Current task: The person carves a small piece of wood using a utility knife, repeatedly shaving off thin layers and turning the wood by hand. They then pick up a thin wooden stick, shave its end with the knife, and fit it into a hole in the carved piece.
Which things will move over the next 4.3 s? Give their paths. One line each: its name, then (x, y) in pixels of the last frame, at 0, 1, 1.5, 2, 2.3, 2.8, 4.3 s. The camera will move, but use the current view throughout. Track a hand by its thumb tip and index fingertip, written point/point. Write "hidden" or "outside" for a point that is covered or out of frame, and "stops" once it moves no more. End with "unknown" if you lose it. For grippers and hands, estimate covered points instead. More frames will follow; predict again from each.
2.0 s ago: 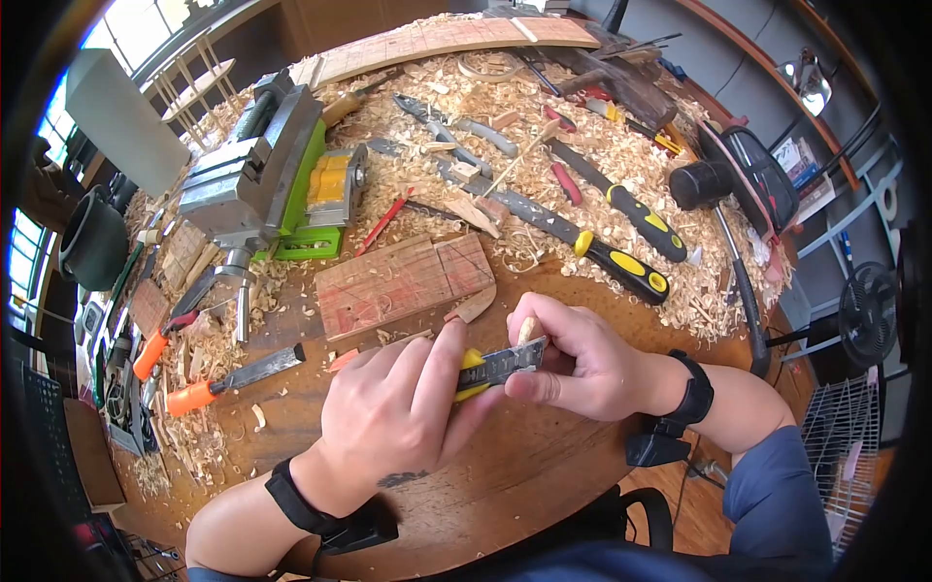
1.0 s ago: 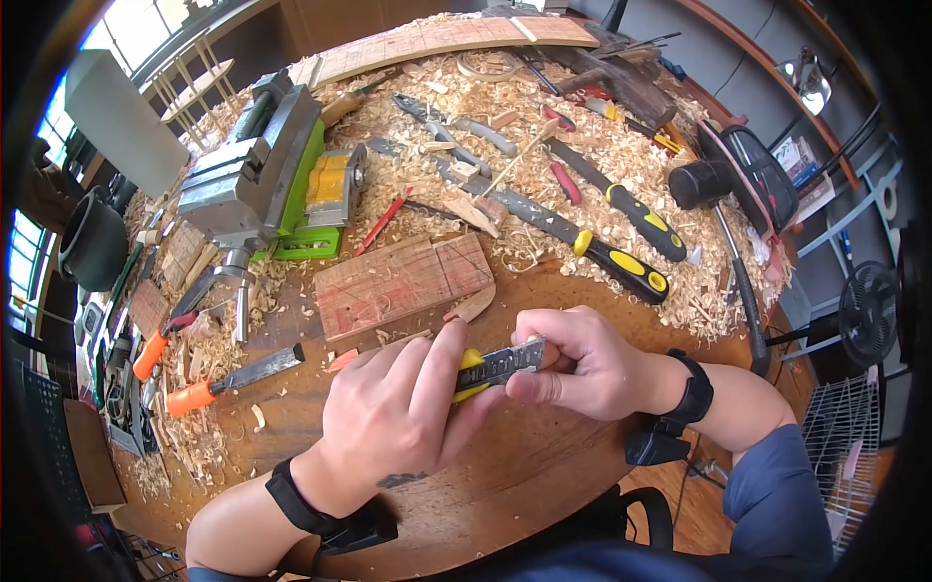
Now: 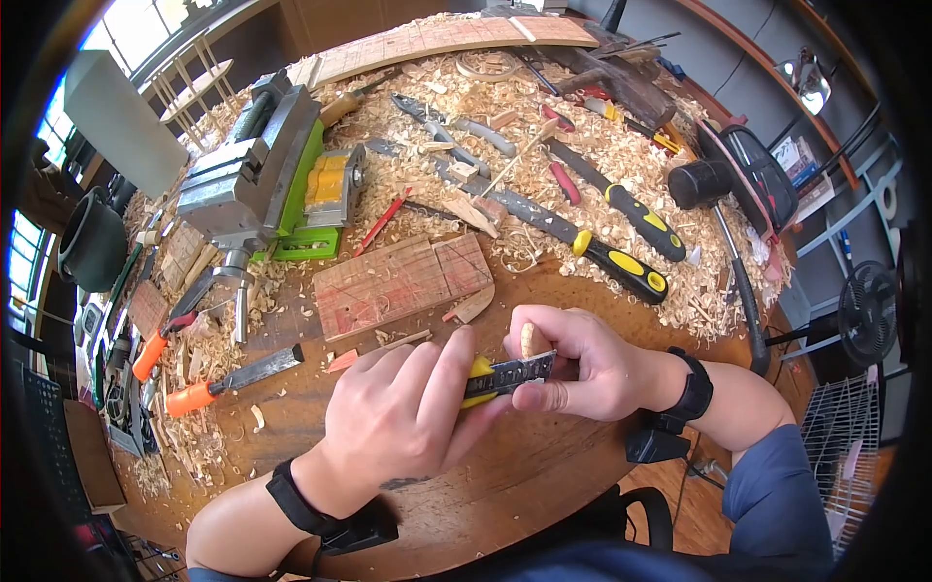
right hand: (505, 410)/(524, 368) (507, 418)/(530, 371) (508, 426)/(540, 384) (510, 426)/(531, 383) (506, 412)/(528, 371) (504, 407)/(522, 362) (501, 406)/(504, 350)

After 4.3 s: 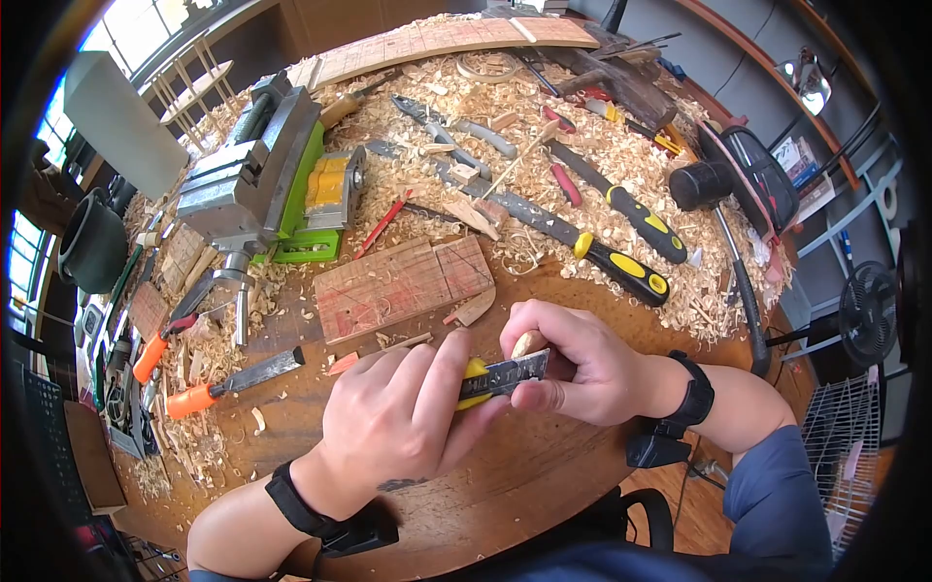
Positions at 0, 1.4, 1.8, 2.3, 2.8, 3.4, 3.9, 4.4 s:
yellow and black utility knife: hidden (426, 350) (428, 345) (452, 383) (407, 401) (422, 411) (442, 372) (483, 410)
small carved wood piece: (526, 346) (529, 303) (527, 299) (528, 298) (529, 288) (525, 294) (520, 304) (510, 315)
right hand: (502, 409)/(505, 353) (528, 307)/(488, 312) (524, 306)/(490, 310) (541, 295)/(484, 299) (540, 281)/(486, 285) (539, 285)/(481, 292) (526, 304)/(480, 304) (527, 335)/(471, 304)

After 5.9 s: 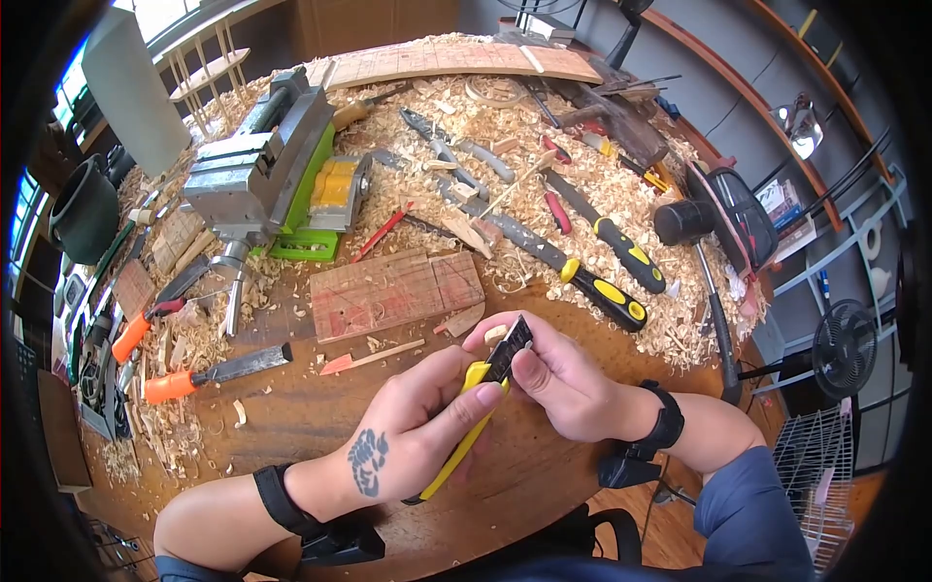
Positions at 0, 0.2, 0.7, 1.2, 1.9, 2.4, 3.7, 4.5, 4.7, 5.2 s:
left hand: (496, 388)/(503, 370) (494, 386)/(501, 379) (497, 391)/(502, 393) (497, 389)/(503, 391) (492, 387)/(493, 395) stops
right hand: (511, 359)/(463, 343) (511, 355)/(468, 345) (523, 355)/(459, 333) (520, 356)/(469, 352) (520, 358)/(474, 333) (525, 360)/(465, 345) (516, 362)/(474, 351) stops

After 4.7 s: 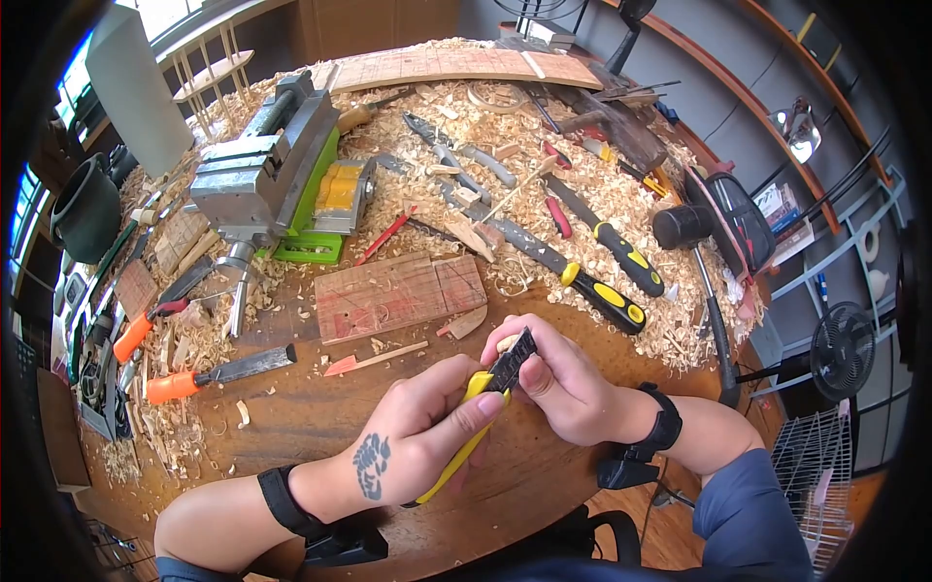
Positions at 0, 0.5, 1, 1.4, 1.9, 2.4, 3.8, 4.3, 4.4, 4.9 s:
yellow and black utility knife: (470, 419) (468, 421) (470, 420) (469, 423) (468, 424) (471, 426) (433, 394) stops
small carved wood piece: (508, 345) (503, 348) (508, 346) (502, 349) (502, 348) (503, 355) (541, 344) (534, 304) stops
left hand: (499, 394)/(502, 402) (500, 396)/(502, 399) (500, 396)/(502, 400) (500, 400)/(500, 407) (499, 401)/(486, 420) (503, 406)/(490, 425) (442, 359)/(452, 376) stops
right hand: (520, 368)/(482, 359) (517, 370)/(479, 353) (519, 372)/(483, 355) (520, 374)/(478, 352) (532, 374)/(468, 335) (541, 380)/(463, 329) (557, 316)/(509, 351) (555, 272)/(484, 298) (555, 270)/(484, 296) (557, 282)/(487, 301)

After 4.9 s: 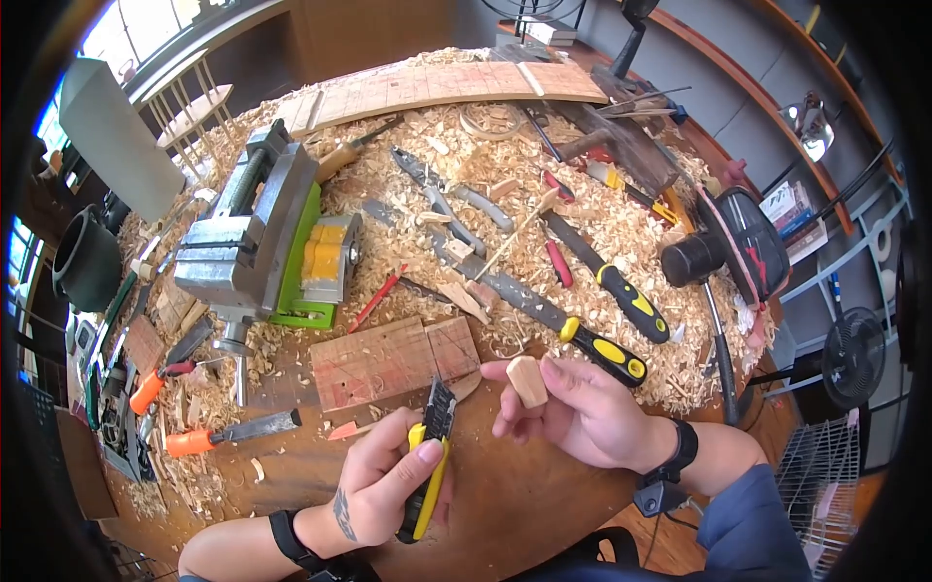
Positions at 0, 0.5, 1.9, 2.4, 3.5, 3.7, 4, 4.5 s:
yellow and black utility knife: (427, 464) (426, 463) (421, 461) (420, 461) (394, 467) (381, 462) (385, 457) (389, 456)
small carved wood piece: (527, 381) (526, 379) (521, 399) (517, 406) (502, 414) (495, 414) (496, 448) (482, 479)
left hand: (432, 443)/(442, 445) (453, 481)/(443, 452) (452, 476)/(441, 438) (451, 477)/(439, 438) (422, 484)/(423, 448) (395, 482)/(429, 445) (401, 480)/(434, 443) (401, 482)/(437, 442)
right hand: (550, 358)/(479, 369) (548, 357)/(483, 364) (518, 421)/(516, 387) (516, 426)/(516, 405) (506, 431)/(496, 390) (503, 429)/(486, 385) (498, 444)/(479, 422) (497, 454)/(492, 443)

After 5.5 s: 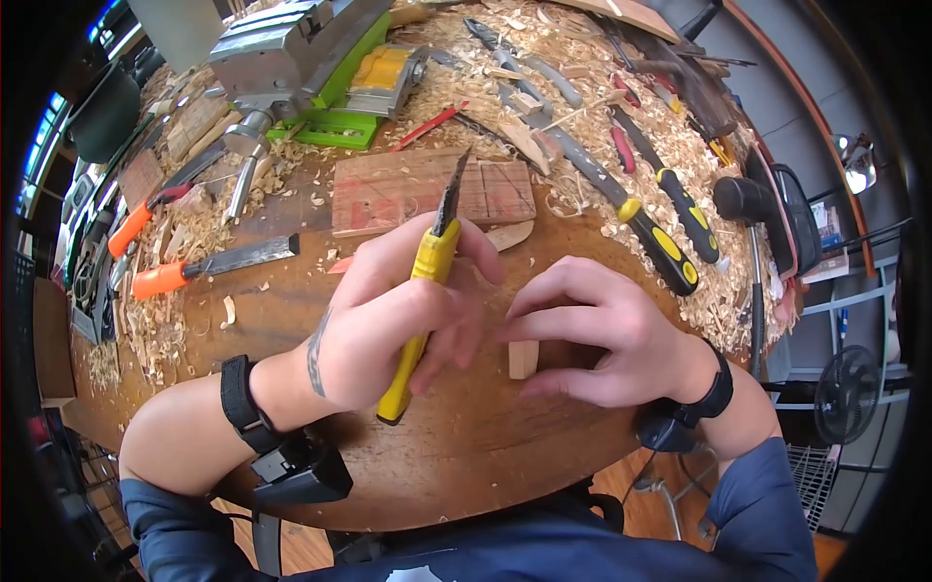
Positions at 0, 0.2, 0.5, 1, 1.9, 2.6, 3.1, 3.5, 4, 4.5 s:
yellow and black utility knife: (427, 288) (428, 288) (431, 293) (430, 286) (354, 259) (404, 321) (424, 316) (425, 314) (424, 317) (410, 329)
small carved wood piece: (523, 356) (531, 361) (529, 369) (527, 376) (527, 344) (536, 346) stops
left hand: (438, 302)/(484, 278) (446, 299)/(489, 278) (450, 300)/(491, 277) (471, 259)/(489, 233) (348, 285)/(368, 218) (456, 352)/(457, 316) (465, 339)/(478, 311) (465, 335)/(477, 310) (467, 336)/(484, 313) (469, 349)/(487, 327)
right hand: (528, 387)/(507, 344) (532, 395)/(516, 349) (530, 405)/(516, 359) (538, 405)/(523, 355) (538, 346)/(528, 321) (549, 329)/(530, 327) stops

